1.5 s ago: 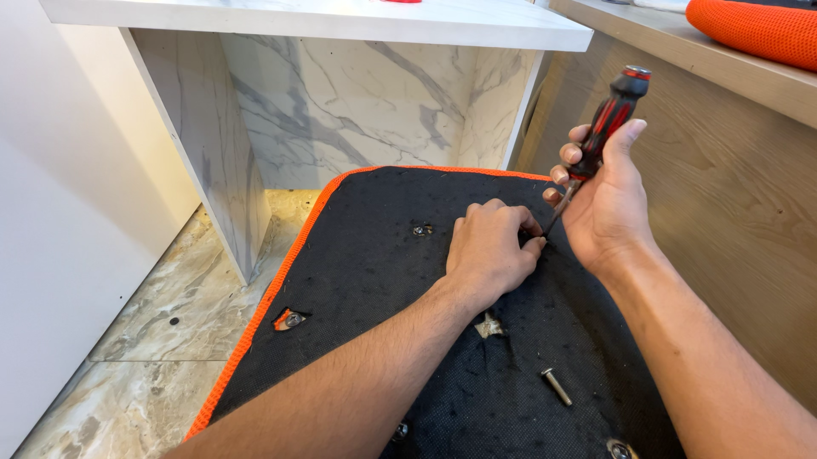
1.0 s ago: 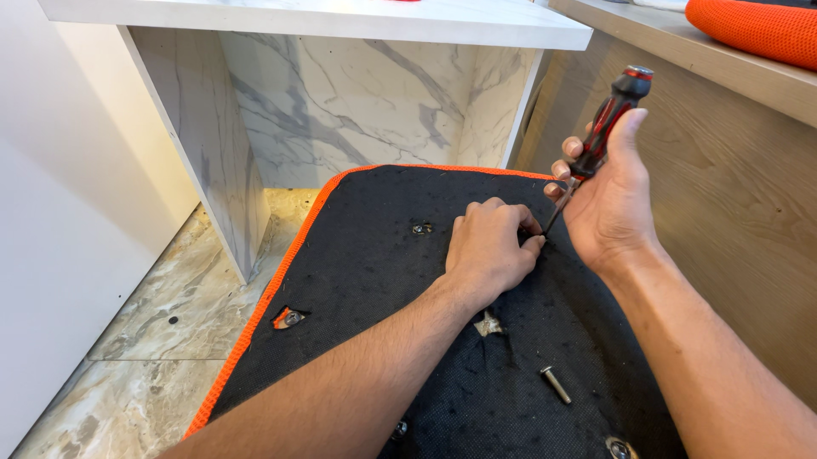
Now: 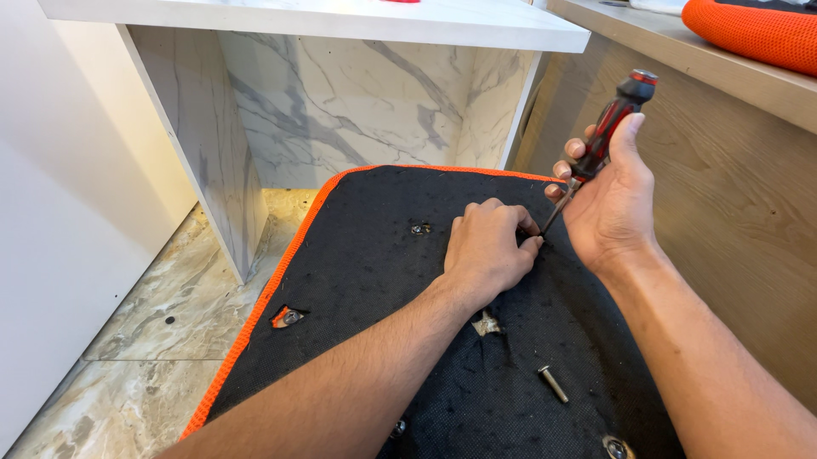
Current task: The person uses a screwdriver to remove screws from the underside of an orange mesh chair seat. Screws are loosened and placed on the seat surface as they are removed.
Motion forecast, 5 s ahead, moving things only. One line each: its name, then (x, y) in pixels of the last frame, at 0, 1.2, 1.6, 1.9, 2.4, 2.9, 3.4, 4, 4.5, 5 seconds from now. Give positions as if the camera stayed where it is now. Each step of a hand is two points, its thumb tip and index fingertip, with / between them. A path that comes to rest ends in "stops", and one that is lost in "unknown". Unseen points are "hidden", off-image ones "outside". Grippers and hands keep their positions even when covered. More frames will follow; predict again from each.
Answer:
red and black screwdriver: (597, 147) (600, 154) (594, 153) (588, 152) (588, 151) (580, 151) (579, 155) (581, 151) stops
left hand: (538, 245)/(530, 236) (540, 248)/(533, 238) (546, 248)/(527, 218) (554, 254)/(533, 224) stops
right hand: (653, 118)/(596, 138) (667, 116)/(602, 139) (659, 111)/(591, 136) (648, 114)/(590, 135) (647, 111)/(577, 134) (631, 110)/(581, 137) (635, 104)/(566, 140) (638, 114)/(570, 138) (648, 117)/(570, 138) (647, 117)/(576, 139)

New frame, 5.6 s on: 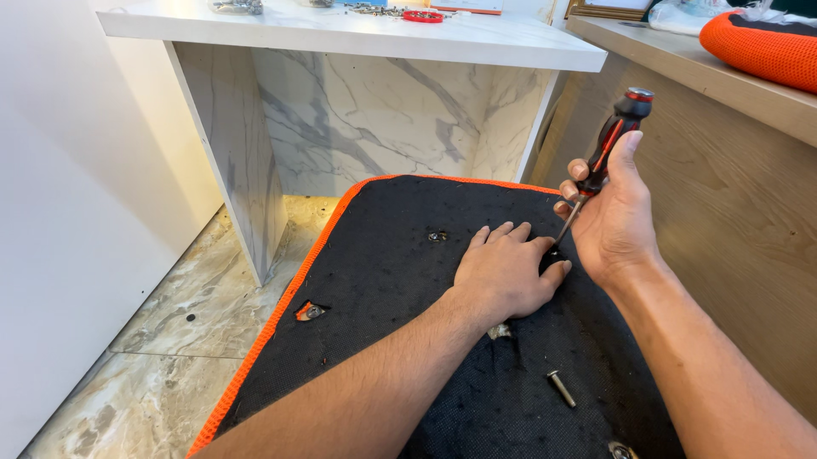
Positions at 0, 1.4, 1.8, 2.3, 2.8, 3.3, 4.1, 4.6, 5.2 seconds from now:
red and black screwdriver: (600, 167) (610, 166) (601, 166) (599, 164) (607, 169) (641, 219) (633, 236) (633, 242) (634, 243)
silver screw: (554, 252) (554, 251) (554, 252) (554, 250) (555, 252) hidden hidden (559, 244) (547, 268)
left hand: (565, 268)/(547, 241) (565, 265)/(529, 232) (565, 267)/(530, 234) (565, 265)/(537, 235) (564, 265)/(547, 237) (553, 258)/(552, 246) (555, 266)/(542, 238) (560, 250)/(559, 233) (550, 278)/(552, 272)
right hand: (648, 137)/(601, 152) (657, 141)/(599, 159) (655, 140)/(591, 161) (645, 139)/(599, 159) (660, 139)/(591, 160) (680, 177)/(638, 193) (662, 190)/(628, 209) (674, 199)/(636, 213) (675, 199)/(636, 213)

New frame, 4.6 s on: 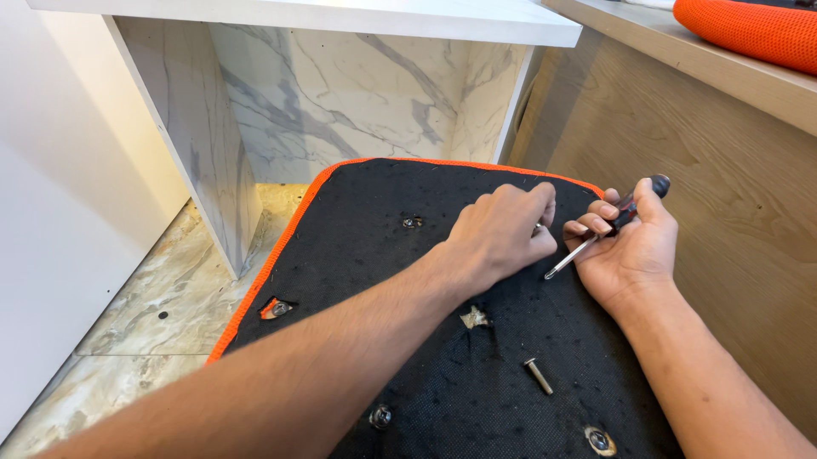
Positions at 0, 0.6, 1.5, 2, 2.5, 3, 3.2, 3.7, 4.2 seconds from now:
red and black screwdriver: (613, 224) (614, 225) (552, 149) (486, 119) (451, 135) (437, 134) (437, 137) (435, 145) (443, 148)
silver screw: (539, 229) (527, 254) (527, 253) hidden hidden hidden hidden hidden hidden
left hand: (540, 236)/(539, 218) (530, 264)/(532, 258) (408, 267)/(390, 233) (416, 256)/(413, 225) (418, 238)/(411, 224) (418, 232)/(408, 227) (416, 235)/(407, 229) (418, 238)/(407, 233) (423, 235)/(409, 230)
right hand: (653, 180)/(615, 195) (654, 179)/(615, 195) (570, 107)/(551, 109) (488, 82)/(486, 62) (478, 87)/(438, 94) (461, 88)/(417, 106) (459, 81)/(420, 101) (459, 60)/(431, 104) (473, 89)/(442, 126)

